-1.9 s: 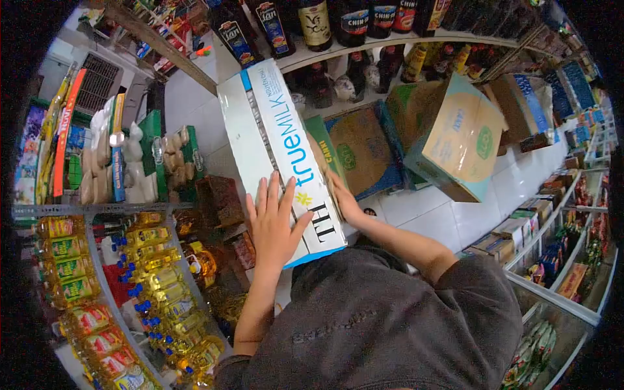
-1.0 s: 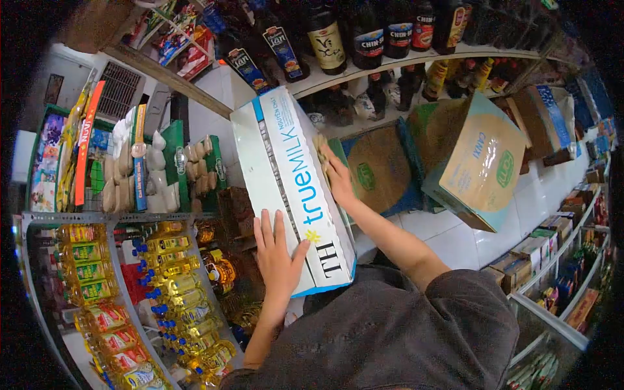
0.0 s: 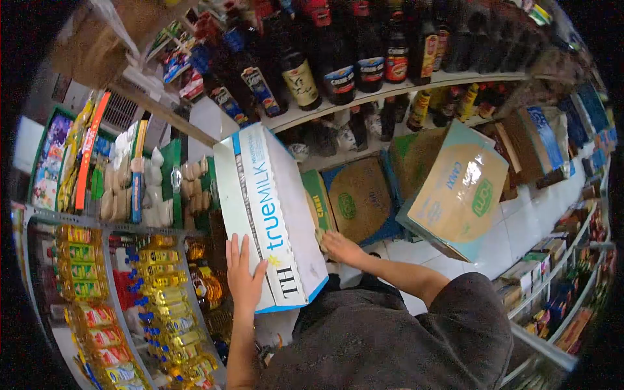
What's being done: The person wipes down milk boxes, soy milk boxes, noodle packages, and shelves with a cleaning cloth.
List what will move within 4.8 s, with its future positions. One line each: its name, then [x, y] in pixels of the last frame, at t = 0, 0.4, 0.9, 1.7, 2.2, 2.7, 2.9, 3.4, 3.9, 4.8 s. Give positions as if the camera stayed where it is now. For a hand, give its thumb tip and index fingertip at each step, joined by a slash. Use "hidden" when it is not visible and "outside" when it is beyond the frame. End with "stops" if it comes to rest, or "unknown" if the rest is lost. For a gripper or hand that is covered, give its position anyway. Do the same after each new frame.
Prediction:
white TH true milk carton: [270, 219] [269, 218] [279, 189] stops
olive cleaning cloth: [322, 239] [353, 244] [435, 215] [482, 144] [480, 132] [447, 171] [431, 207] [463, 216] [479, 164] [433, 197]
left hand: [265, 264]/[247, 238] [286, 255]/[287, 232] [429, 224]/[442, 200] [487, 160]/[487, 141] [484, 141]/[481, 131] [463, 190]/[463, 179] [446, 222]/[447, 212] [475, 235]/[489, 223] [495, 179]/[500, 166] [423, 154]/[424, 159]
right hand: [331, 253]/[322, 241] [356, 244]/[362, 235] [451, 237]/[451, 222] [465, 222]/[480, 213] [465, 223]/[480, 214] [464, 223]/[478, 215] [470, 227]/[479, 218] [489, 234]/[480, 228] [484, 222]/[491, 226] [485, 221]/[492, 226]

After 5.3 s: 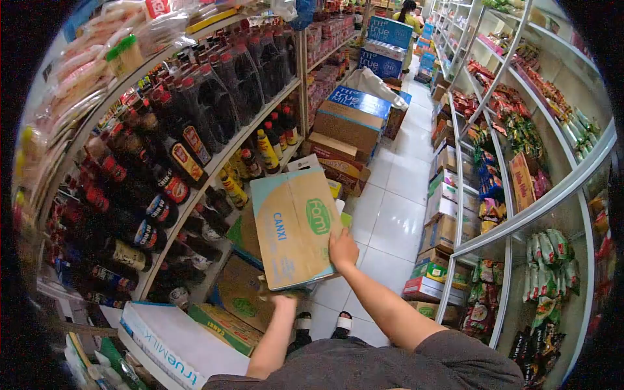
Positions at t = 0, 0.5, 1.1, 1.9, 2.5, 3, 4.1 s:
olive cleaning cloth: [269, 291] [343, 276] [346, 269] [343, 231] [326, 179] [352, 276] [350, 277]
brown and teal Fami soy milk carton: [295, 229] [297, 228] [310, 235] [303, 226] [300, 224] [299, 227] [295, 227]
left hand: [267, 275]/[276, 261] [333, 272]/[344, 263] [338, 252]/[329, 246] [302, 231]/[291, 217] [302, 232]/[291, 217] [302, 231]/[292, 215] [308, 229]/[296, 214]
right hand: [333, 234]/[345, 230] [332, 233]/[344, 229] [346, 276]/[348, 266] [347, 227]/[344, 224] [325, 177]/[324, 176] [345, 249]/[340, 251] [364, 258]/[359, 254]

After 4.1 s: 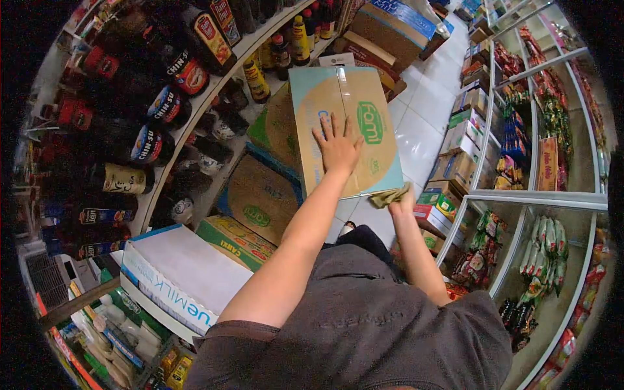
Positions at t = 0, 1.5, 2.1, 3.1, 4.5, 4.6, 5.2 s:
olive cleaning cloth: [388, 197] [354, 64] [384, 170] [315, 61] hidden hidden hidden
left hand: [361, 137]/[348, 116] [360, 139]/[347, 117] [338, 153]/[324, 131] [335, 149]/[317, 126] [331, 151]/[307, 131] unknown
right hand: [407, 180]/[400, 173] [352, 67]/[357, 61] [373, 191]/[373, 175] [312, 64]/[311, 52] [302, 73]/[304, 71] [318, 71]/[319, 71] [382, 83]/[371, 85]

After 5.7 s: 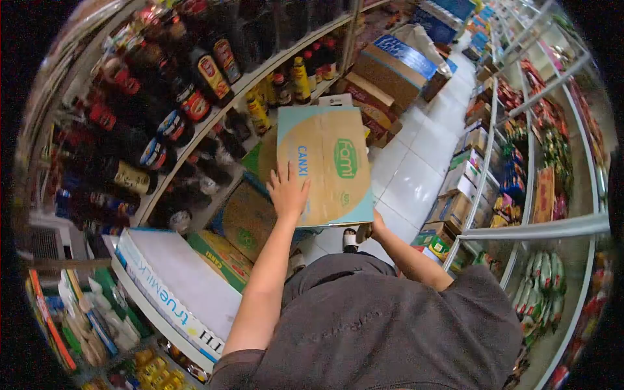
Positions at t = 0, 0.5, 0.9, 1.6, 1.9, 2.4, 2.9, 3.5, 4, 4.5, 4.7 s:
olive cleaning cloth: [365, 231] [398, 264] [461, 293] [503, 235] [505, 236] [537, 202] [534, 193] [533, 211] [535, 201] [534, 211] [533, 212]
brown and teal Fami soy milk carton: [325, 167] [324, 167] [330, 151] stops
left hand: [307, 181]/[289, 163] [315, 189]/[309, 172] [398, 248]/[405, 232] [500, 231]/[499, 237] [507, 231]/[504, 237] [527, 185]/[529, 183] [533, 181]/[538, 179] [532, 182]/[538, 179] [534, 157]/[533, 159] [539, 151]/[542, 143] [537, 168]/[540, 163]
right hand: [366, 204]/[357, 206] [410, 255]/[400, 258] [470, 281]/[460, 283] [501, 244]/[514, 235] [504, 240]/[515, 231] [531, 206]/[540, 198] [531, 197]/[536, 195] [530, 209]/[534, 215] [531, 199]/[536, 203] [530, 209]/[535, 214] [529, 211]/[535, 216]

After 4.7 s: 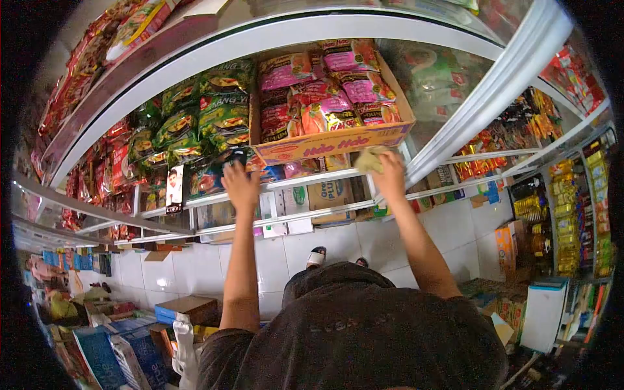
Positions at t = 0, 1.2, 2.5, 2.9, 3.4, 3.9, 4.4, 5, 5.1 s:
olive cleaning cloth: [371, 160] [333, 167] [296, 173] outside [466, 14] [488, 23] outside stops
left hand: [249, 168]/[226, 161] [259, 168]/[235, 160] [293, 186]/[285, 162] [287, 10]/outside [478, 22]/[444, 3] [482, 27]/[471, 14] outside outside outside
right hand: [374, 169]/[377, 155] [333, 178]/[338, 161] [435, 147]/[431, 133] [488, 52]/[491, 34] [494, 54]/[494, 36] [495, 58]/[494, 38] [530, 78]/[534, 62] [555, 311]/[574, 290] [562, 317]/[581, 293]

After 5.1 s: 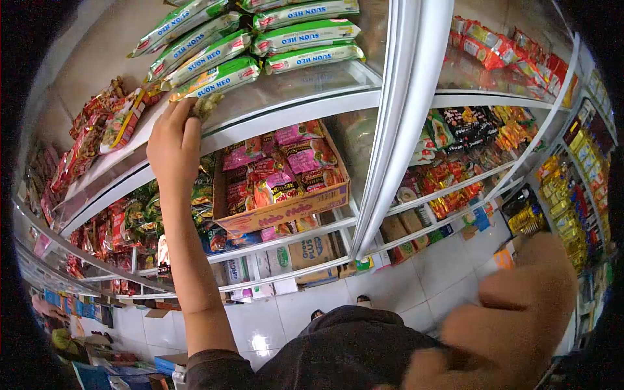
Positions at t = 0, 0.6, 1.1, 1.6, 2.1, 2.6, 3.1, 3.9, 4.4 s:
olive cleaning cloth: [205, 105] [247, 104] [178, 146] [217, 120] [311, 63] [314, 95] [215, 143] [349, 102] [335, 100]
left hand: [189, 117]/[190, 98] [220, 84]/[234, 55] [179, 160]/[161, 135] [173, 165]/[153, 136] [159, 162]/[165, 139] [158, 164]/[169, 138] [157, 163]/[169, 140] [157, 166]/[168, 139] [157, 173]/[169, 139]
right hand: [423, 377]/[449, 354] [265, 137]/[256, 96] [188, 153]/[172, 132] [206, 136]/[213, 116] [305, 80]/[307, 73] [310, 111]/[306, 97] [219, 167]/[220, 169] [325, 113]/[329, 111] [305, 116]/[321, 99]

